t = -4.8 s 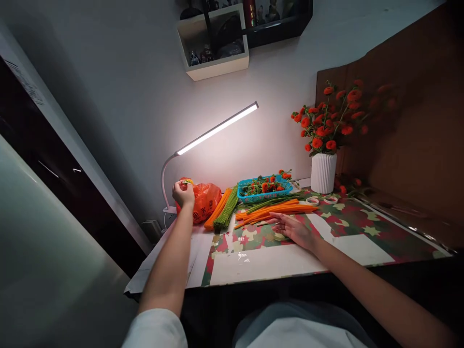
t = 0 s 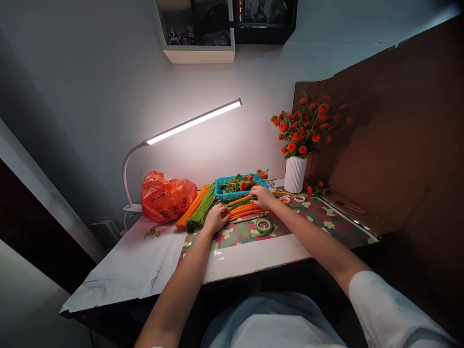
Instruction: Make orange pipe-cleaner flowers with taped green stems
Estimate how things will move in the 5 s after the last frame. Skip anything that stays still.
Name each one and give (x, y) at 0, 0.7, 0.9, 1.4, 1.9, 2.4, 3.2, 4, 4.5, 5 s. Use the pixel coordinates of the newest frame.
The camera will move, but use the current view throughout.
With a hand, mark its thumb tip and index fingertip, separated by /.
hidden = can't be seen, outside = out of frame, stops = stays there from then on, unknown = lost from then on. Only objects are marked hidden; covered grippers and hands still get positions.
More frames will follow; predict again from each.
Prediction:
pair of orange pipe cleaners: (243, 198) (242, 202) (242, 191) (252, 186) (240, 186) (236, 198) (241, 219) (244, 221) stops
left hand: (230, 215)/(230, 215) (228, 215)/(228, 215) (229, 203)/(230, 201) unknown
right hand: (251, 200)/(250, 197) (251, 204)/(251, 204) (256, 190)/(254, 190) (259, 189)/(257, 189) (238, 190)/(241, 194) (245, 171)/(242, 169) (269, 233)/(269, 228) (251, 215)/(251, 219) (251, 216)/(250, 221) (249, 216)/(252, 225)

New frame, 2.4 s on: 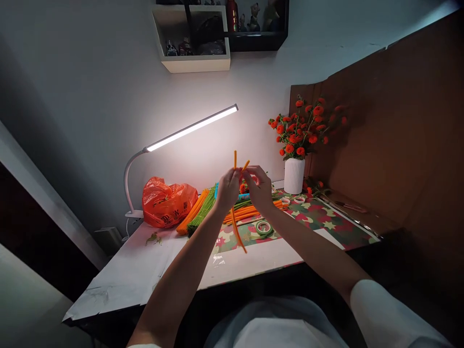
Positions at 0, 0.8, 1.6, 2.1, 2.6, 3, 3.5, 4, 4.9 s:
pair of orange pipe cleaners: (234, 201) (241, 223) (244, 224) stops
left hand: (239, 168)/(240, 178) (230, 220)/(235, 220) (242, 220)/(243, 218) (246, 220)/(244, 223) (246, 221)/(245, 224) (247, 224)/(246, 226) (245, 226)/(245, 229) (243, 224)/(244, 228) (247, 224)/(246, 227)
right hand: (243, 175)/(239, 173) (269, 235)/(269, 231) (251, 218)/(251, 222) (250, 219)/(250, 224) (249, 219)/(251, 228) (248, 223)/(250, 228) stops

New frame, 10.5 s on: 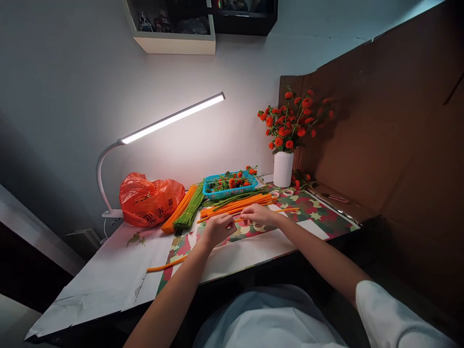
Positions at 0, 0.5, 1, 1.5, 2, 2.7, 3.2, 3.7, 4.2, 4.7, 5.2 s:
pair of orange pipe cleaners: (236, 222) (239, 227) (240, 226) (240, 227) (240, 230) (240, 229) (239, 228) (248, 216) (275, 206) (275, 210) (276, 211)
thin wooden stick: hidden hidden hidden hidden hidden hidden hidden hidden (240, 214) (230, 217) (231, 216)
left hand: (230, 225)/(231, 229) (235, 224)/(236, 228) (234, 224)/(235, 229) (235, 226)/(237, 230) (234, 234)/(234, 238) (235, 233)/(236, 236) (239, 232)/(236, 238) (240, 230)/(236, 236) (227, 215)/(227, 219) (223, 213)/(224, 215) (225, 218)/(223, 220)
right hand: (241, 219)/(243, 226) (243, 228)/(247, 231) (242, 226)/(245, 231) (244, 228)/(249, 231) (246, 232)/(249, 235) (245, 230)/(246, 234) (246, 231)/(245, 235) (260, 210)/(261, 214) (268, 201)/(264, 198) (235, 209)/(234, 211) (237, 208)/(236, 211)

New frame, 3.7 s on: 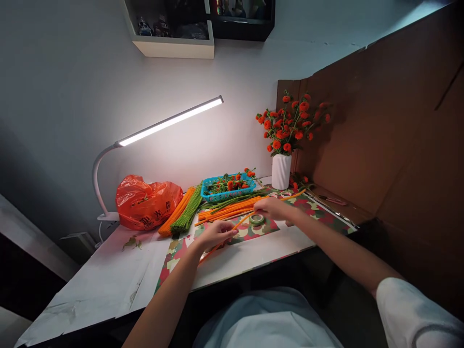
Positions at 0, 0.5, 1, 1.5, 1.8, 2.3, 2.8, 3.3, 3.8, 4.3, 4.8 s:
pair of orange pipe cleaners: (246, 217) (273, 208) (273, 212) (274, 212) (273, 212) (277, 212) (277, 212) (277, 212) (284, 202) (283, 199) (280, 194)
thin wooden stick: hidden (239, 215) (229, 219) (229, 218) (227, 216) (235, 203) (228, 197) (232, 202) (244, 222) (243, 233) (235, 217)
left hand: (238, 232)/(234, 238) (225, 217)/(225, 221) (221, 214)/(223, 217) (223, 220)/(222, 222) (222, 212)/(222, 216) (230, 219)/(230, 214) (224, 213)/(221, 215) (226, 212)/(221, 216) (231, 224)/(226, 225) (231, 229)/(226, 230) (230, 221)/(225, 224)
right hand: (258, 212)/(259, 216) (266, 203)/(262, 199) (234, 211)/(232, 212) (236, 210)/(234, 213) (234, 212)/(233, 214) (233, 213)/(232, 215) (233, 215)/(230, 216) (231, 217)/(230, 218) (233, 215)/(235, 217) (231, 216)/(237, 218) (228, 214)/(233, 217)

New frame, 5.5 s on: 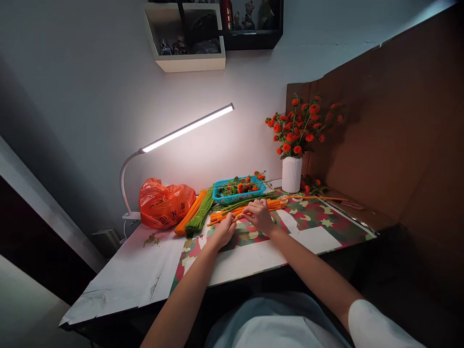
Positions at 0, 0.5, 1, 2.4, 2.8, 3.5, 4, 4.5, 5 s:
pair of orange pipe cleaners: (290, 197) (293, 204) (291, 218) (298, 211) (294, 211) stops
thin wooden stick: (241, 214) (245, 207) (243, 202) (247, 216) (243, 218) (256, 224) (253, 230) (241, 216) (252, 216)
left hand: (237, 223)/(237, 222) (239, 219)/(235, 223) (237, 213)/(232, 220) (241, 222)/(235, 229) (235, 213)/(231, 221) (242, 223)/(238, 230) (243, 227)/(239, 234) (236, 217)/(235, 224) (238, 219)/(237, 229)
right hand: (241, 212)/(244, 215) (241, 213)/(242, 216) (238, 217)/(239, 222) (239, 220)/(243, 222) (238, 219)/(236, 220) (242, 220)/(247, 220) stops

